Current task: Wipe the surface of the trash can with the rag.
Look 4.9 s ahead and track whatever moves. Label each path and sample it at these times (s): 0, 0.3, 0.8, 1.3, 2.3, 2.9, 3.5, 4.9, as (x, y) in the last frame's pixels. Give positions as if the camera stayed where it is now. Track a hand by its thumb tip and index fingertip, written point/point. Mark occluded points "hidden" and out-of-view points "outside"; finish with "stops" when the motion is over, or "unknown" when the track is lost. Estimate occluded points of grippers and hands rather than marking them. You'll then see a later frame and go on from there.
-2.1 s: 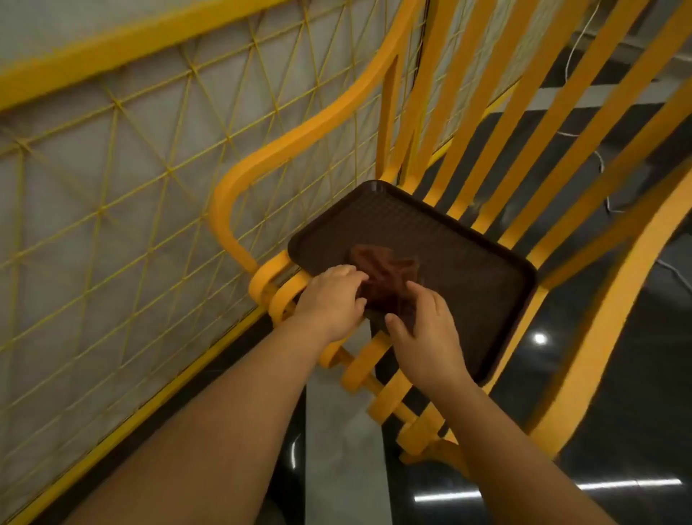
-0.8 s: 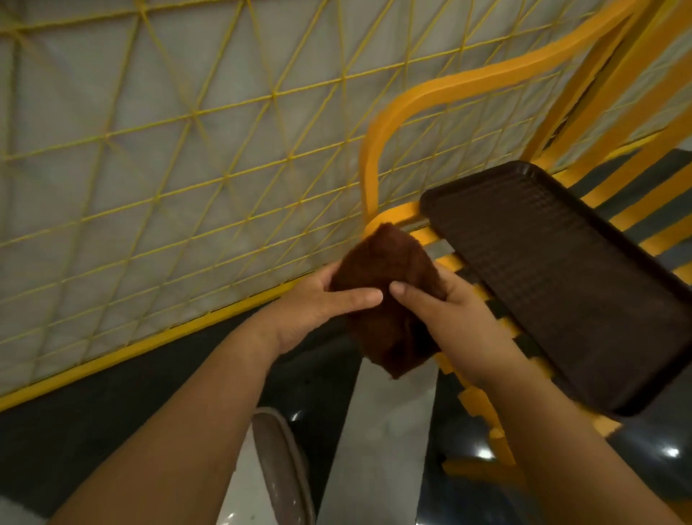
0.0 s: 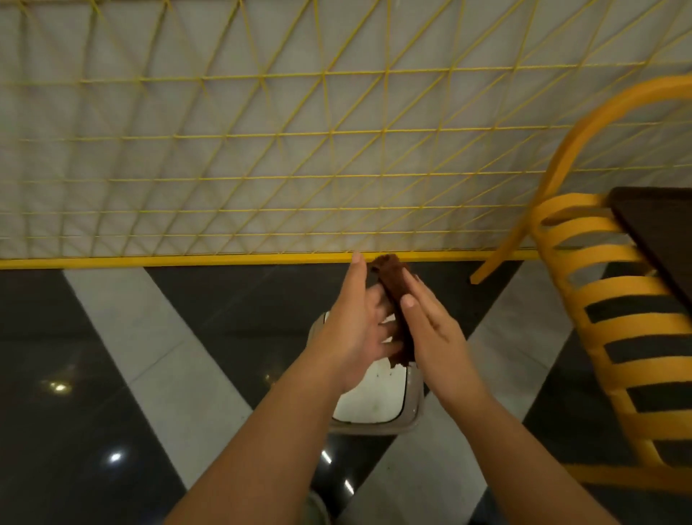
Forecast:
dark brown rag: (398, 306) (435, 374) (444, 362) (409, 329) (423, 367) (406, 363) (411, 385) (407, 402)
beige trash can with white swing lid: (368, 384) (368, 384) (368, 384) (361, 372) (360, 374) (356, 371) (353, 373) (337, 372)
left hand: (363, 258)/(407, 278) (379, 338)/(411, 357) (366, 375)/(333, 322) (379, 369)/(352, 312) (380, 363)/(355, 308) (379, 361)/(355, 309) (360, 365)/(355, 306) (392, 374)/(386, 318)
right hand: (403, 297)/(398, 266) (431, 359)/(423, 341) (447, 348)/(449, 321) (404, 336)/(409, 310) (423, 372)/(420, 351) (408, 382)/(403, 360) (413, 391)/(413, 371) (402, 422)/(396, 400)

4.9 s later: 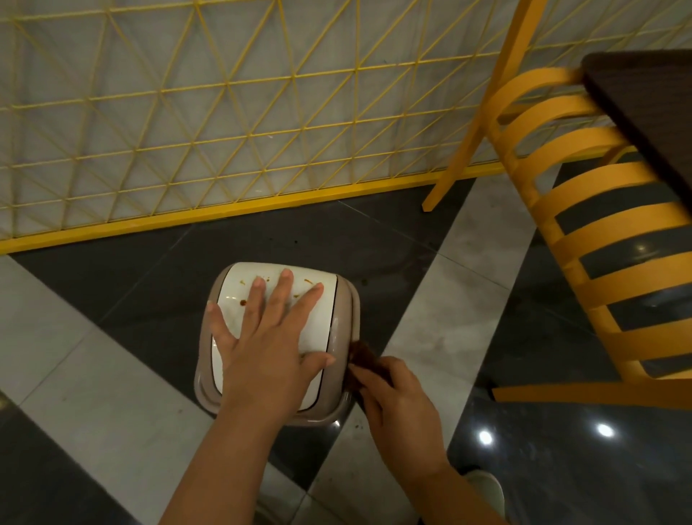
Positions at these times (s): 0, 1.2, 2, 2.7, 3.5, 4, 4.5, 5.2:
dark brown rag: (361, 366) (358, 381) (361, 340) (362, 357) (349, 391) (356, 373) (362, 353) (359, 327)
left hand: (334, 340)/(315, 269) (334, 339)/(314, 267) (334, 337)/(314, 267) (333, 329)/(306, 263) (329, 342)/(299, 261) stops
right hand: (357, 392)/(348, 366) (358, 345)/(359, 338) (358, 298)/(361, 292) (356, 316)/(356, 313) (355, 369)/(355, 347) (355, 379)/(350, 359) (357, 370)/(351, 348) (354, 337)/(347, 323)

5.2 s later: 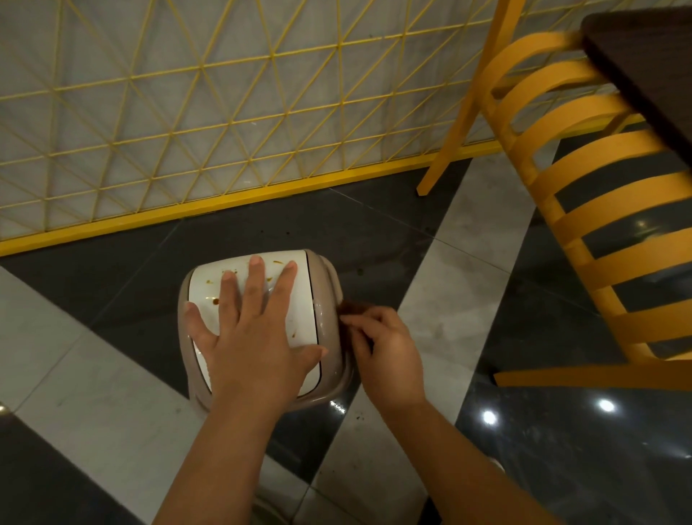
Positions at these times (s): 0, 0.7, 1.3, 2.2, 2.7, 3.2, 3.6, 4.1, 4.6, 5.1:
dark brown rag: (353, 319) (321, 396) (326, 381) (318, 407) (341, 371) (319, 429) (341, 387) (348, 391) (325, 418) (359, 403)
beige trash can with white swing lid: (263, 330) (243, 353) (238, 350) (233, 351) (230, 355) (236, 360) (237, 355) (239, 355) (241, 353) (265, 355)
left hand: (326, 333)/(285, 251) (307, 365)/(280, 278) (301, 355)/(274, 275) (301, 354)/(273, 277) (298, 355)/(274, 277) (280, 398)/(223, 303) (287, 367)/(231, 294) (288, 365)/(230, 292) (290, 363)/(232, 290) (291, 359)/(240, 290)
right hand: (348, 330)/(340, 315) (321, 366)/(320, 361) (326, 342)/(330, 337) (317, 365)/(319, 364) (328, 330)/(324, 341) (323, 386)/(319, 387) (345, 343)/(342, 345) (345, 346)/(345, 347) (332, 372)/(337, 368) (346, 348)/(344, 359)

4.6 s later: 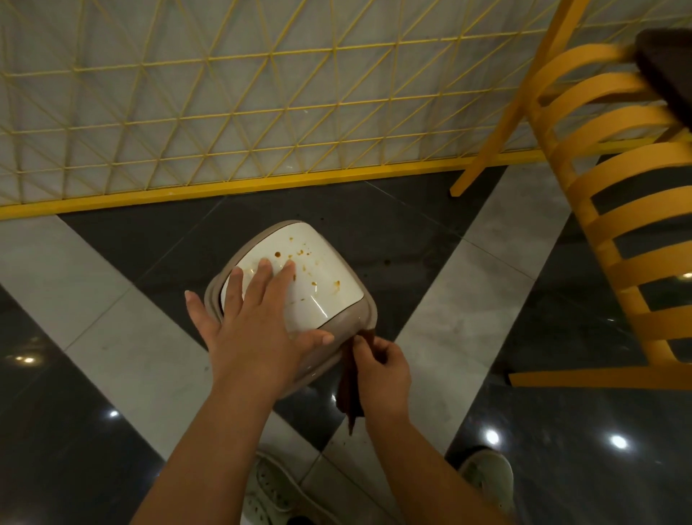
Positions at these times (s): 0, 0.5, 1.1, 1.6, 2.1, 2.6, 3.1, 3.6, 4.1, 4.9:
dark brown rag: (350, 381) (384, 371) (366, 411) (364, 412) (377, 407) (375, 381) (392, 316) (387, 333) (384, 365) (386, 350)
beige trash can with white swing lid: (290, 304) (311, 308) (315, 313) (318, 313) (321, 312) (324, 314) (320, 312) (318, 310) (316, 302) (315, 297)
left hand: (331, 319)/(288, 248) (334, 313)/(295, 249) (363, 329)/(336, 244) (364, 328)/(338, 246) (365, 328)/(339, 246) (365, 327)/(339, 247) (371, 329)/(337, 248) (371, 328)/(337, 247) (362, 297)/(324, 237) (329, 316)/(306, 242)
right hand: (361, 340)/(365, 338) (377, 319)/(373, 330) (374, 370)/(374, 364) (376, 368)/(378, 364) (382, 364)/(383, 361) (383, 361)/(392, 345) (396, 290)/(400, 287) (392, 300)/(394, 295) (386, 332)/(381, 328) (400, 324)/(409, 320)

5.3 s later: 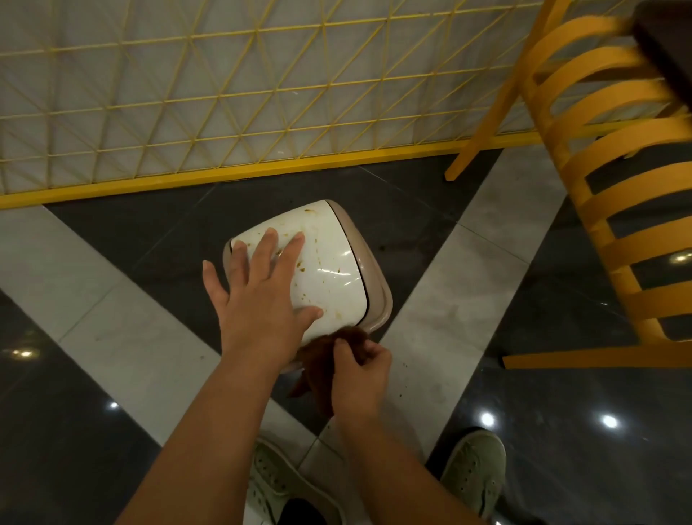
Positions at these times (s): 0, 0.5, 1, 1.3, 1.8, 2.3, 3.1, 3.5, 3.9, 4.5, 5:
dark brown rag: (322, 368) (322, 371) (383, 358) (386, 312) (365, 327) (349, 327) (365, 326) (345, 375) (368, 339) (360, 327) (369, 313)
beige trash can with white swing lid: (307, 281) (308, 280) (321, 286) (322, 285) (323, 284) (323, 283) (313, 280) (316, 273) (314, 260) (310, 255) (308, 254)
left hand: (321, 302)/(296, 226) (324, 298)/(296, 223) (312, 315)/(266, 242) (318, 302)/(273, 238) (304, 298)/(275, 237) (301, 297)/(274, 233) (290, 311)/(259, 240) (299, 312)/(260, 239) (310, 302)/(266, 237) (308, 300)/(288, 245) (309, 302)/(290, 245)
right hand: (340, 342)/(356, 340) (335, 344)/(352, 343) (400, 326)/(406, 326) (406, 289)/(413, 277) (376, 319)/(377, 297) (356, 324)/(358, 301) (376, 305)/(384, 291) (359, 347)/(368, 334) (377, 313)/(385, 302) (371, 311)/(383, 302) (386, 290)/(396, 281)

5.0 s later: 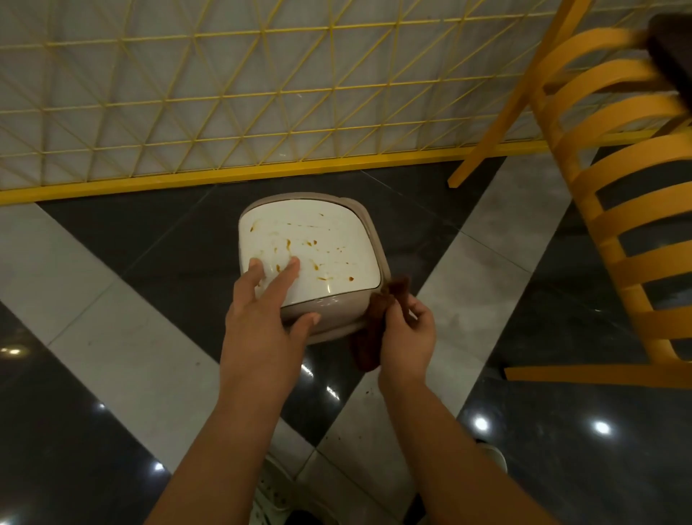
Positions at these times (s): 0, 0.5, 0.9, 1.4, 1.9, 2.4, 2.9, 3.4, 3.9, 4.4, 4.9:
dark brown rag: (374, 325) (392, 326) (336, 375) (366, 342) (425, 294) (351, 354) (382, 316) (413, 272) (353, 347) (406, 325) (386, 350)
beige trash can with white swing lid: (314, 265) (327, 268) (330, 264) (330, 262) (331, 262) (331, 259) (329, 260) (324, 260) (328, 260) (319, 285) (320, 286)
left hand: (313, 315)/(295, 255) (343, 308)/(326, 254) (341, 307)/(332, 255) (347, 304)/(335, 252) (345, 305)/(335, 254) (345, 303)/(332, 252) (347, 304)/(334, 251) (348, 303)/(333, 248) (346, 297)/(332, 246) (349, 324)/(325, 254) (339, 316)/(324, 252)
right hand: (392, 302)/(402, 293) (396, 292)/(401, 288) (348, 345)/(360, 336) (374, 316)/(389, 311) (442, 275)/(464, 276) (356, 342)/(363, 321) (391, 292)/(402, 286) (410, 240)/(421, 234) (359, 329)/(366, 324) (404, 287)/(402, 282) (400, 325)/(410, 323)

